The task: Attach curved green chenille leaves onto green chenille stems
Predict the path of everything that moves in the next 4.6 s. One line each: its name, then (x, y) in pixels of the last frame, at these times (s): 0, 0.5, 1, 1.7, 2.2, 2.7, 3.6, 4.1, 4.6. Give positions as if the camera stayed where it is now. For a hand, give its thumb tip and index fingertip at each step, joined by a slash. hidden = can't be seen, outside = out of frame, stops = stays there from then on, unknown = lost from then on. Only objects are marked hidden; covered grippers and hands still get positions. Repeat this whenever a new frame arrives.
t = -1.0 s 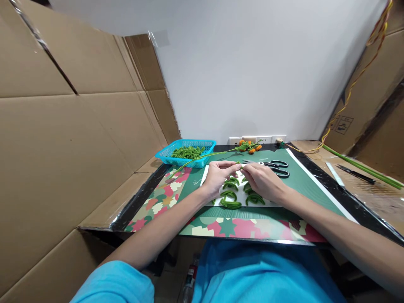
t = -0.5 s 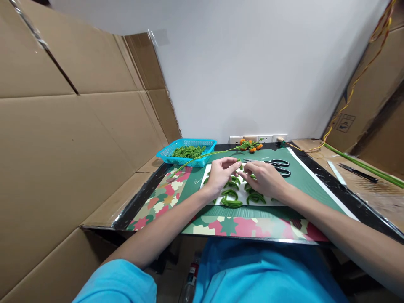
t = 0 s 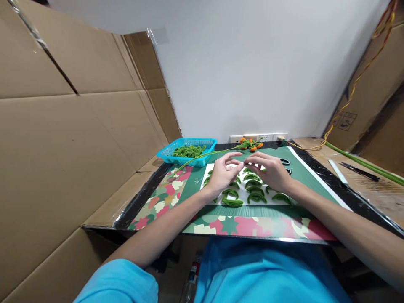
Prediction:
small green chenille piece: (244, 162) (245, 161) (245, 161) (244, 161) (246, 162) (243, 163) (243, 165) (277, 87) (278, 76)
left hand: (248, 163)/(243, 155) (248, 164)/(241, 154) (248, 163)/(241, 157) (247, 162)/(244, 165) (248, 167)/(246, 170) (240, 169)/(243, 169) (245, 164)/(241, 173) (281, 97)/(276, 103) (272, 88)/(270, 99)
right hand: (248, 165)/(243, 165) (245, 164)/(247, 167) (245, 165)/(247, 166) (247, 164)/(245, 166) (254, 167)/(248, 167) (244, 162)/(246, 171) (249, 168)/(245, 169) (280, 90)/(276, 99) (285, 76)/(281, 93)

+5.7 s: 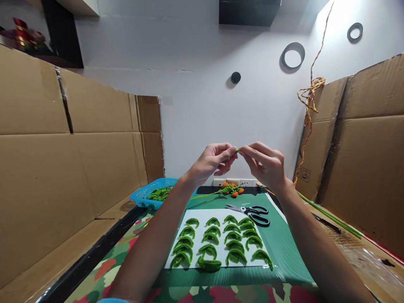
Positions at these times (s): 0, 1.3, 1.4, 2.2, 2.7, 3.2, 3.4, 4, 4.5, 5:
left hand: (240, 148)/(235, 160) (245, 146)/(238, 154) (245, 147)/(238, 154) (235, 151)/(237, 156) (238, 154)/(239, 160) (240, 153)/(238, 158) (239, 153)/(237, 158) (238, 156)/(236, 159) (244, 157)/(240, 159) (245, 157)/(240, 162)
right hand: (244, 153)/(236, 155) (244, 153)/(239, 155) (244, 154)/(239, 155) (242, 151)/(243, 160) (245, 154)/(249, 163) (241, 152)/(243, 159) (240, 152)/(242, 159) (238, 155)/(239, 160) (241, 156)/(243, 163) (242, 156)/(242, 163)

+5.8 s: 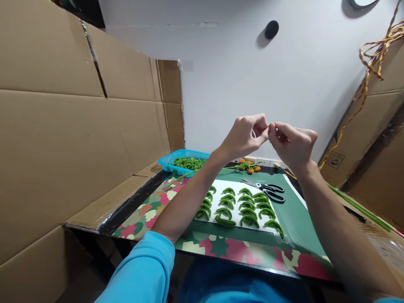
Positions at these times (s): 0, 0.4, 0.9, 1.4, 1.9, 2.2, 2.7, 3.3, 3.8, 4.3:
small green chenille piece: (270, 126) (265, 131) (260, 139) (262, 137) (263, 135) (262, 133) (254, 132) (256, 137) stops
black-handled scissors: (266, 188) (266, 188) (266, 188) (266, 188) (266, 188) (266, 188) (266, 188) (271, 185) (284, 182) (292, 189)
left hand: (269, 131)/(266, 136) (263, 135)/(260, 141) (256, 142)/(259, 142) (258, 140)/(258, 144) (263, 139)/(264, 136) (264, 137)/(263, 136) (254, 135)/(254, 135) (258, 142)/(255, 140) (253, 141)/(254, 141) (254, 142)/(254, 142)
right hand: (273, 126)/(271, 137) (266, 132)/(268, 143) (262, 141)/(262, 147) (261, 140)/(262, 145) (264, 138)/(263, 143) (263, 136)/(265, 142) (274, 185)/(270, 183) (281, 191)/(274, 183) (294, 187)/(286, 182) (301, 194)/(292, 187)

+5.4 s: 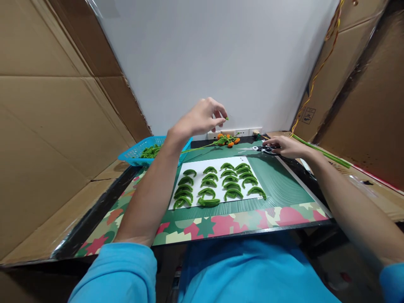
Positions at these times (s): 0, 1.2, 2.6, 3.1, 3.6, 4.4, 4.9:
black-handled scissors: (263, 149) (267, 131) (271, 123) (252, 130) stops
left hand: (226, 123)/(227, 122) (237, 161)/(238, 162) (238, 151)/(231, 153) (225, 121)/(223, 126) (226, 122)/(221, 130) (225, 125)/(219, 131) (228, 120)/(221, 129)
right hand: (271, 152)/(261, 147) (275, 135)/(268, 126) (275, 131)/(271, 117) (260, 137)/(254, 124) stops

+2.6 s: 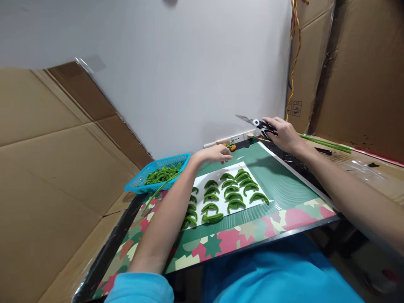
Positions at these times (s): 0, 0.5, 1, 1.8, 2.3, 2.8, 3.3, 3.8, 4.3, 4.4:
black-handled scissors: (261, 125) (243, 138) (242, 140) (243, 141) (243, 139) (243, 144) stops
left hand: (235, 160)/(228, 163) (214, 136)/(214, 140) (216, 136)/(213, 144) (215, 139)/(212, 146) (215, 135)/(212, 145) (216, 132)/(223, 145) (209, 121)/(224, 145) (210, 123)/(223, 145) stops
right hand: (266, 132)/(260, 120) (253, 142)/(243, 131) (252, 144)/(241, 132) (253, 144)/(242, 133) (253, 144)/(242, 132) (248, 150)/(242, 137) (250, 148)/(243, 137) stops

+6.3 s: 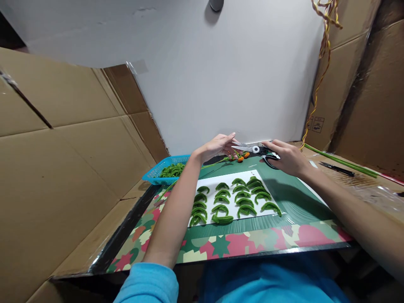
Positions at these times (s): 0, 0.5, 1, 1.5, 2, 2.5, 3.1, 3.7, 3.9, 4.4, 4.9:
black-handled scissors: (260, 151) (259, 152) (259, 153) (259, 153) (259, 152) (259, 152) (261, 154) (261, 152) (262, 153) (261, 160) (270, 159)
left hand: (238, 133)/(243, 148) (240, 138)/(243, 150) (241, 139)/(242, 151) (241, 140)/(241, 153) (240, 140)/(240, 152) (239, 140)/(241, 151) (243, 153)/(247, 152) (245, 146)/(243, 147) (244, 148)/(242, 149) (243, 154)/(241, 156) (208, 162)/(208, 160)
right hand: (266, 156)/(259, 143) (265, 158)/(258, 146) (263, 159)/(258, 147) (268, 156)/(259, 146) (268, 156)/(259, 144) (267, 155)/(260, 145) (268, 158)/(259, 149) (270, 158)/(258, 150) (269, 159)/(260, 153) (264, 164)/(258, 156) (276, 162)/(270, 156)

